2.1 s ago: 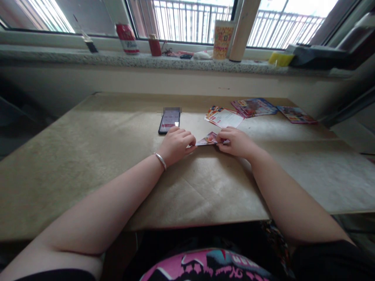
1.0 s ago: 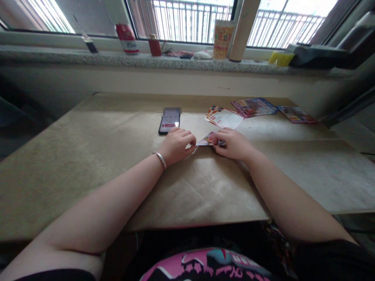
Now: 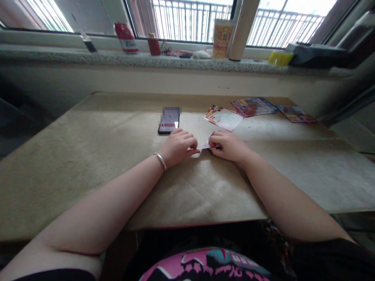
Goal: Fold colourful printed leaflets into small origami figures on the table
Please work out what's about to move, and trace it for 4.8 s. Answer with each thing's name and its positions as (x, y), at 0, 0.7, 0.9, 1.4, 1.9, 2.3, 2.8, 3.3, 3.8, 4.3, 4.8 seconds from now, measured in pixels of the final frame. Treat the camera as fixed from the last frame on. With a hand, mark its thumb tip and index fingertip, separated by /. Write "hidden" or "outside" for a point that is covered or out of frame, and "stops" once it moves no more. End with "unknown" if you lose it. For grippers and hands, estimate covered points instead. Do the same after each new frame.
colourful printed origami sheet: (206, 145) (204, 142) (203, 144) (203, 143) (204, 143) (201, 142) (200, 142) (201, 141) (203, 137) (206, 133) (205, 134)
left hand: (200, 151)/(192, 149) (196, 149)/(198, 139) (196, 147)/(198, 137) (195, 149)/(196, 141) (194, 152)/(196, 142) (196, 152)/(197, 142) (198, 150)/(196, 142) (193, 140)/(192, 140) (198, 154)/(204, 147) stops
right hand: (214, 148)/(213, 150) (209, 150)/(209, 152) (208, 152)/(207, 154) (210, 153)/(208, 153) (215, 144)/(211, 147) (205, 153)/(204, 146) (206, 153)/(204, 147) (211, 142)/(211, 140) (215, 139)/(211, 141) (220, 136)/(217, 137) (217, 141)/(209, 140)

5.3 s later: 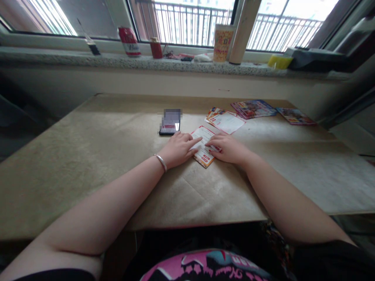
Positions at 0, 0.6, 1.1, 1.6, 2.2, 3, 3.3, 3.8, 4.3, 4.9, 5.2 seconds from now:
left hand: (198, 150)/(202, 140) (200, 165)/(201, 142) (199, 163)/(201, 144) (199, 154)/(202, 143) (197, 156)/(201, 145) (196, 147)/(200, 136) (198, 148)/(203, 144) (200, 152)/(204, 145) (199, 153)/(204, 144) (195, 144)/(201, 139) (199, 143)/(198, 130)
right hand: (211, 152)/(205, 147) (211, 157)/(205, 147) (214, 162)/(205, 148) (217, 155)/(212, 158) (221, 155)/(221, 159) (214, 144)/(216, 148) (213, 144)/(215, 147) (213, 143)/(213, 142) (210, 143)/(211, 140) (206, 146)/(209, 142) (202, 147)/(206, 145)

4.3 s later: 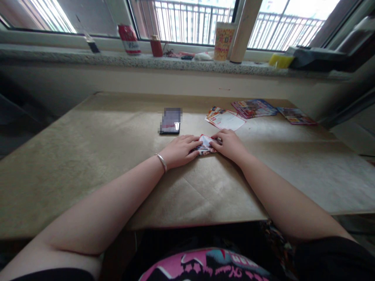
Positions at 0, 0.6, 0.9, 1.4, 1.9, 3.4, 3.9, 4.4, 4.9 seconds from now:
left hand: (199, 152)/(204, 143) (195, 143)/(201, 138) (199, 142)/(198, 129) (197, 141)/(197, 135) (196, 139)/(198, 134) (197, 138)/(196, 133) (195, 142)/(197, 138) stops
right hand: (210, 143)/(211, 140) (206, 145)/(209, 141) (202, 146)/(206, 144) (201, 146)/(205, 144) (204, 142)/(202, 137) (203, 141)/(203, 141) (206, 140)/(208, 139) (206, 141)/(206, 141) (207, 143)/(207, 144)

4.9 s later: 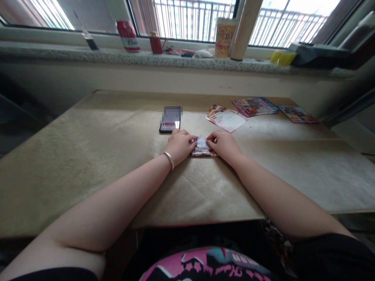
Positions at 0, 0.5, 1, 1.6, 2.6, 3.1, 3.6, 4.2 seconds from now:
left hand: (196, 142)/(197, 139) (198, 143)/(198, 138) (196, 138)/(197, 135) (203, 146)/(201, 142) (201, 147)/(201, 136) unknown
right hand: (208, 141)/(208, 142) (208, 142)/(207, 142) (207, 139)/(207, 138) (209, 139)/(209, 139) (206, 139)/(203, 135) (206, 139)/(203, 135) (204, 148)/(204, 138) (204, 152)/(205, 139)

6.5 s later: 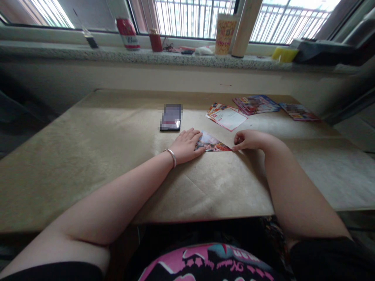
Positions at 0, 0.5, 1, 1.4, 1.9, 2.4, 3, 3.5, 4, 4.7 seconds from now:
colourful printed origami sheet: (209, 144) (205, 142) (205, 139) (208, 131) (206, 133) stops
left hand: (205, 148)/(202, 135) (205, 148)/(202, 134) (203, 147)/(204, 131) (204, 147)/(210, 142) (204, 151)/(207, 142) (205, 150)/(203, 137) (202, 147)/(200, 137) (201, 148)/(199, 138) (205, 151)/(206, 142) (203, 147)/(201, 144)
right hand: (233, 151)/(236, 146) (215, 148)/(210, 148) (213, 150)/(207, 153) (214, 144)/(209, 144) (213, 144)/(208, 145) (213, 144)/(208, 145) (214, 144)/(208, 145) (215, 143)/(211, 143) (214, 141)/(211, 141) (210, 143)/(210, 143)

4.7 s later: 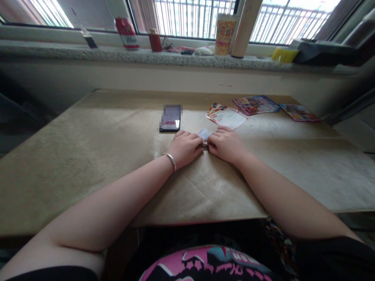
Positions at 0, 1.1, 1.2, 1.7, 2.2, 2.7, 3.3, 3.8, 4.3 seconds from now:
left hand: (203, 149)/(201, 145) (200, 142)/(198, 144) (199, 142)/(198, 144) (197, 139)/(195, 142) (193, 137)/(192, 139) (193, 139)/(193, 140) (202, 145)/(200, 146) (200, 142)/(198, 144) (199, 142)/(196, 143)
right hand: (209, 144)/(209, 145) (211, 146)/(211, 146) (213, 145)/(212, 145) (218, 143)/(218, 143) (229, 139)/(228, 138) (228, 135)/(226, 135) (208, 146)/(208, 147) (217, 143)/(217, 145) (221, 142)/(221, 144)

